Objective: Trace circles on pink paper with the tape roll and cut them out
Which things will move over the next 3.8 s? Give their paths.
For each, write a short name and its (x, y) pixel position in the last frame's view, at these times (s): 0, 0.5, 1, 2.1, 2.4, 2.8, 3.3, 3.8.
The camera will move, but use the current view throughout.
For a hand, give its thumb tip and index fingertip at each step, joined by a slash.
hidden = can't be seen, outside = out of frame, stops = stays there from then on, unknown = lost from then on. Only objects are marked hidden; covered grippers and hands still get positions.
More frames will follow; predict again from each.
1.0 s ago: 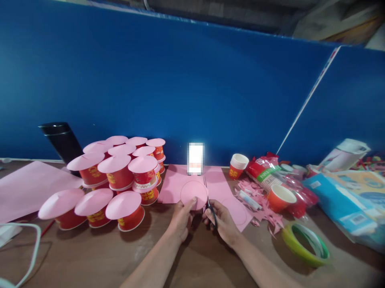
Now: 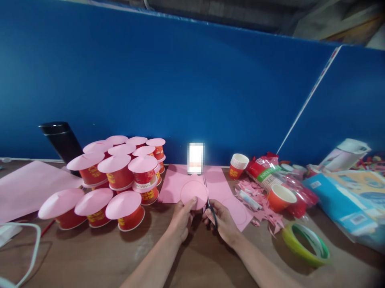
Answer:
right hand: (206, 210)/(203, 205) (206, 211)/(203, 205) (205, 211)/(203, 205) (205, 210)/(203, 205) (206, 210)/(203, 205) (206, 210)/(203, 205) (205, 210)/(203, 205) (207, 210)/(212, 203)

